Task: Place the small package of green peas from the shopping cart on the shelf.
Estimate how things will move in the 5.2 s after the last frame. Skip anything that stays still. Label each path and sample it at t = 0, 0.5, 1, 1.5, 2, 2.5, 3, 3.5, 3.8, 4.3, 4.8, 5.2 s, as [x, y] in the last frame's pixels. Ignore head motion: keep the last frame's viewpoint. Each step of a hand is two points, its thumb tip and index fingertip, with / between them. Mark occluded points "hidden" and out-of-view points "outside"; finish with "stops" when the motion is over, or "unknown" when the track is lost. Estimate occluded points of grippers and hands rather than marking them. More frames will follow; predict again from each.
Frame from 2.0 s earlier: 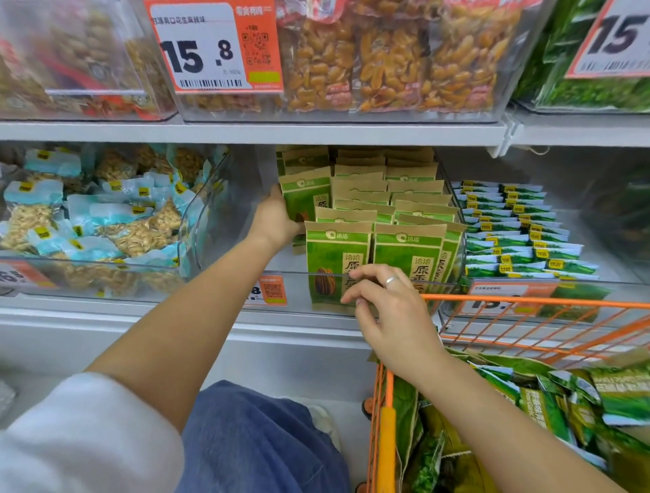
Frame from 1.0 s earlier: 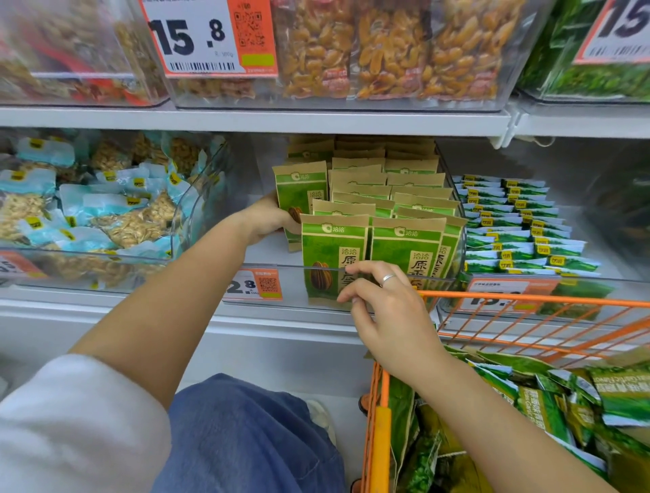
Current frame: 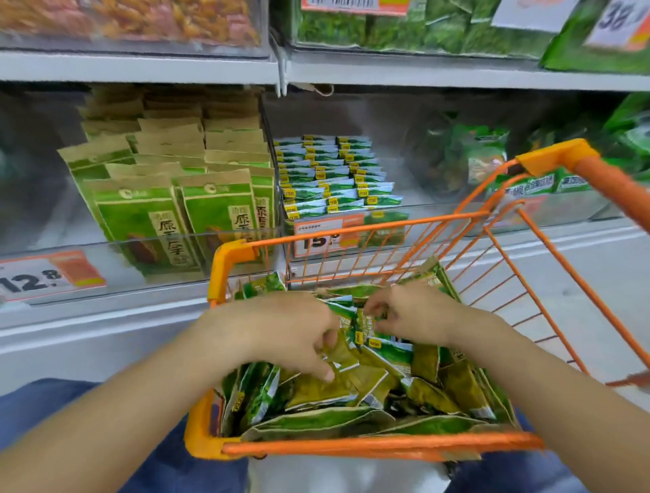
small green pea packet: hidden [346, 347] [407, 336] [406, 255] [413, 252] [409, 162] [385, 177] [390, 173] [386, 144] [373, 153] [375, 150] [390, 143]
left hand: [338, 371]/[333, 342] [354, 384]/[327, 380] [419, 311]/[390, 324] [407, 228]/[409, 254] [420, 247]/[421, 247] [411, 165]/[410, 161] [393, 166]/[386, 161] [386, 185]/[379, 176] [382, 146]/[375, 134] [369, 148]/[361, 143] [369, 145]/[366, 127] [421, 164]/[414, 160]
right hand: [371, 319]/[362, 308] [387, 306]/[385, 304] [414, 274]/[405, 277] [424, 246]/[426, 245] [424, 250]/[423, 254] [439, 173]/[436, 172] [440, 189]/[438, 214] [441, 188]/[442, 212] [442, 188]/[440, 214] [442, 188]/[439, 214] [441, 186]/[440, 213] [429, 186]/[423, 184]

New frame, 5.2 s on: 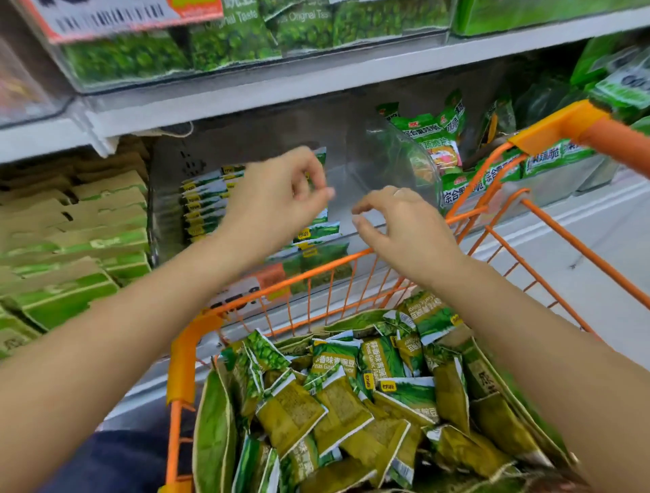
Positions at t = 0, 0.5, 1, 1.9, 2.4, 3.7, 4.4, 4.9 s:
small green pea packet: [340, 409] [336, 405] [351, 261] [332, 164] [316, 169] [309, 177] [309, 177] hidden
small green pea packet: [378, 442] [378, 442] [378, 442] [378, 442] [378, 442] [352, 328] [333, 262] [336, 171]
left hand: [333, 191]/[321, 188] [335, 410]/[345, 373] [359, 303]/[351, 255] [332, 167]/[324, 158] [307, 164]/[304, 162] [332, 371]/[379, 301] [340, 263]/[328, 273] [333, 168]/[324, 154]
right hand: [355, 211]/[352, 206] [356, 330]/[360, 322] [333, 280]/[320, 288] [374, 258]/[384, 216] [377, 289]/[377, 228] [365, 317]/[360, 307] [344, 259]/[352, 255] [374, 285]/[375, 235]

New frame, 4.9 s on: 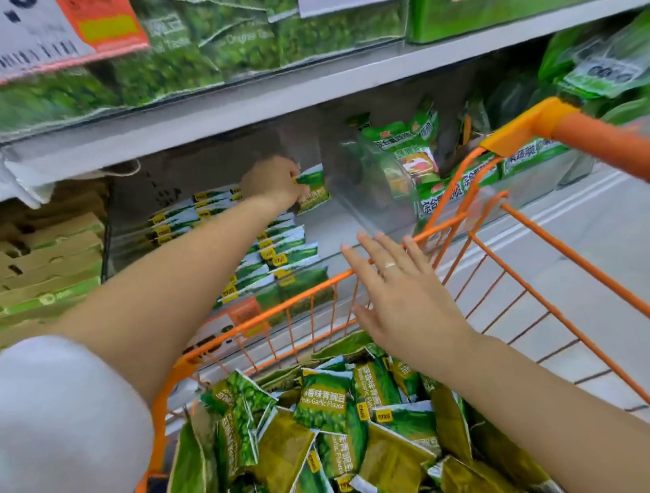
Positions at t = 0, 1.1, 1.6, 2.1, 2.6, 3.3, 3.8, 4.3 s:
small green pea packet: [311, 188] [279, 197] [279, 197] [279, 197] hidden hidden hidden hidden
small green pea packet: hidden hidden [334, 447] [296, 291] [303, 183] [297, 202] stops
small green pea packet: [394, 462] [394, 462] [394, 462] [394, 462] [394, 462] [394, 462] outside [303, 385]
left hand: [308, 185]/[298, 171] [329, 447]/[318, 403] [303, 433]/[327, 418] [285, 291]/[291, 278] [301, 177]/[295, 172] [304, 172]/[312, 168] [309, 432]/[308, 403] [326, 421]/[319, 325]
right hand: [358, 306]/[354, 253] [350, 409]/[334, 375] [317, 393]/[302, 374] [310, 257]/[309, 260] [331, 301]/[338, 253] [348, 317]/[341, 276] [357, 490]/[373, 441] [310, 371]/[315, 363]

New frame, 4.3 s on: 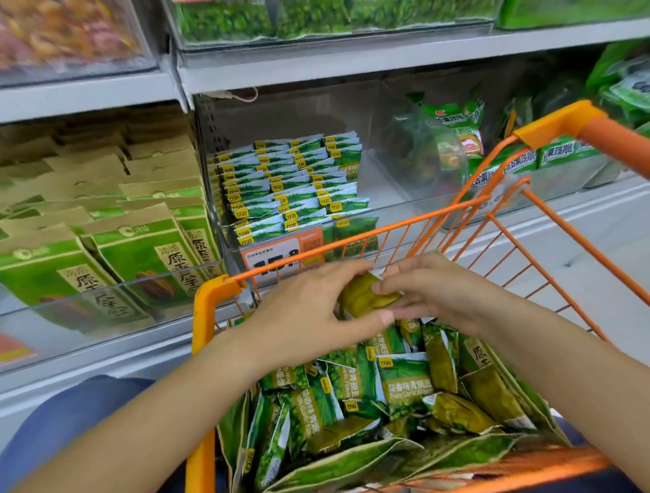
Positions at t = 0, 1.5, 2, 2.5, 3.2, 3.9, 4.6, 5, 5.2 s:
small green pea packet: [366, 295] [358, 164] [352, 169] [352, 169] [352, 169] [352, 169] hidden hidden hidden
small green pea packet: [341, 341] [341, 341] [341, 341] [342, 340] [362, 304] [364, 271] [376, 146] [359, 172] [362, 172]
left hand: [390, 316]/[380, 254] [358, 165]/[347, 150] [350, 145]/[336, 130] [336, 361]/[346, 313] [373, 310]/[362, 295] [350, 262]/[351, 270] [375, 140]/[351, 156] [358, 169]/[335, 159] [354, 166]/[339, 155]
right hand: [366, 291]/[370, 286] [380, 252]/[388, 198] [382, 254]/[388, 202] [365, 344]/[370, 335] [356, 286]/[363, 314] [369, 274]/[359, 270] [386, 258]/[386, 202] [380, 262]/[382, 205] [381, 261]/[382, 208]

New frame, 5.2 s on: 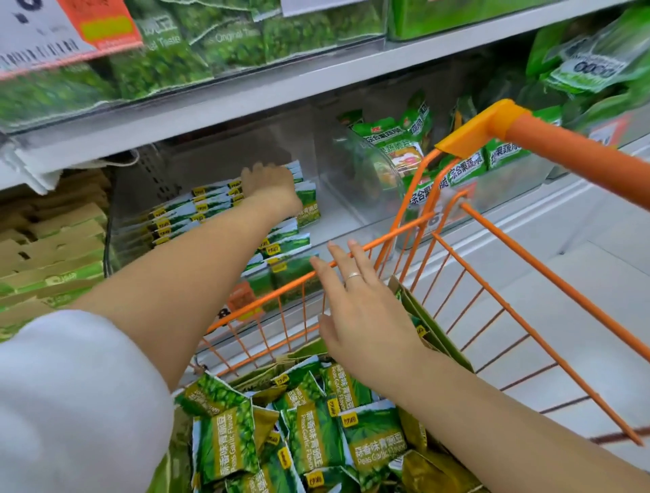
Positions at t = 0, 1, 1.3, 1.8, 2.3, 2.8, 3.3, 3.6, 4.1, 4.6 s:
small green pea packet: [306, 202] [266, 217] [266, 217] hidden hidden hidden hidden hidden hidden hidden
small green pea packet: hidden [273, 414] [271, 405] [296, 189] [309, 210] [302, 213] [302, 213] [302, 213] [302, 213] hidden
small green pea packet: [393, 322] [393, 322] [393, 322] [393, 322] [393, 322] [370, 319] [341, 316] [305, 303] [307, 308] [256, 219]
left hand: [297, 197]/[281, 188] [254, 359]/[266, 383] [278, 403]/[238, 418] [293, 188]/[282, 192] [295, 206]/[298, 204] [328, 315]/[342, 311] [297, 291]/[302, 296] [283, 291]/[282, 308] [274, 287]/[278, 297] [261, 224]/[254, 208]
right hand: [318, 308]/[311, 247] [280, 385]/[286, 402] [271, 353]/[272, 367] [345, 379]/[349, 354] [345, 378]/[341, 353] [381, 333]/[374, 294] [322, 290]/[338, 291] [300, 310]/[303, 284] [304, 332]/[300, 297] [326, 302]/[322, 236]

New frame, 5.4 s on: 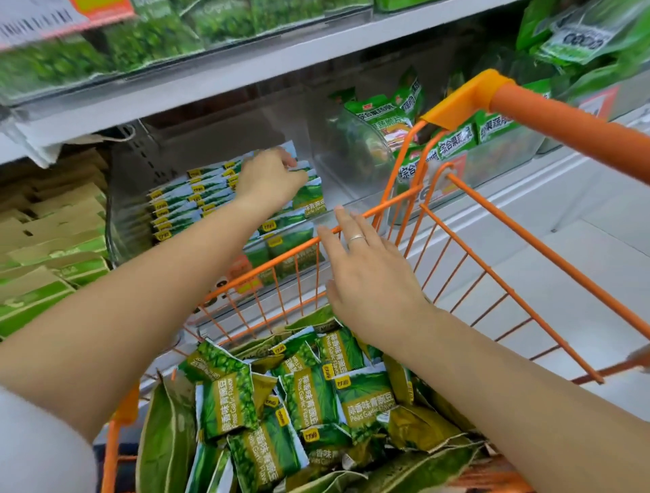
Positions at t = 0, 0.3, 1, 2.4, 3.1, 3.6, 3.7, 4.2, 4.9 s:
small green pea packet: [365, 398] [365, 398] [309, 347] [315, 197] [311, 202] stops
green sunflower seed bag: hidden hidden hidden hidden [388, 274] [391, 331] [379, 332] [266, 308] outside
left hand: [300, 174]/[296, 167] [310, 310]/[312, 318] [312, 342]/[310, 329] [306, 190]/[297, 199] [321, 308]/[331, 311] [311, 295]/[318, 272] [317, 301]/[320, 274] [263, 299]/[266, 269] outside
right hand: [332, 280]/[322, 223] [348, 350]/[344, 350] [289, 309]/[299, 317] [327, 301]/[343, 279] [402, 305]/[394, 303] [349, 272]/[337, 271] [332, 276]/[322, 275] [264, 278]/[271, 240] outside

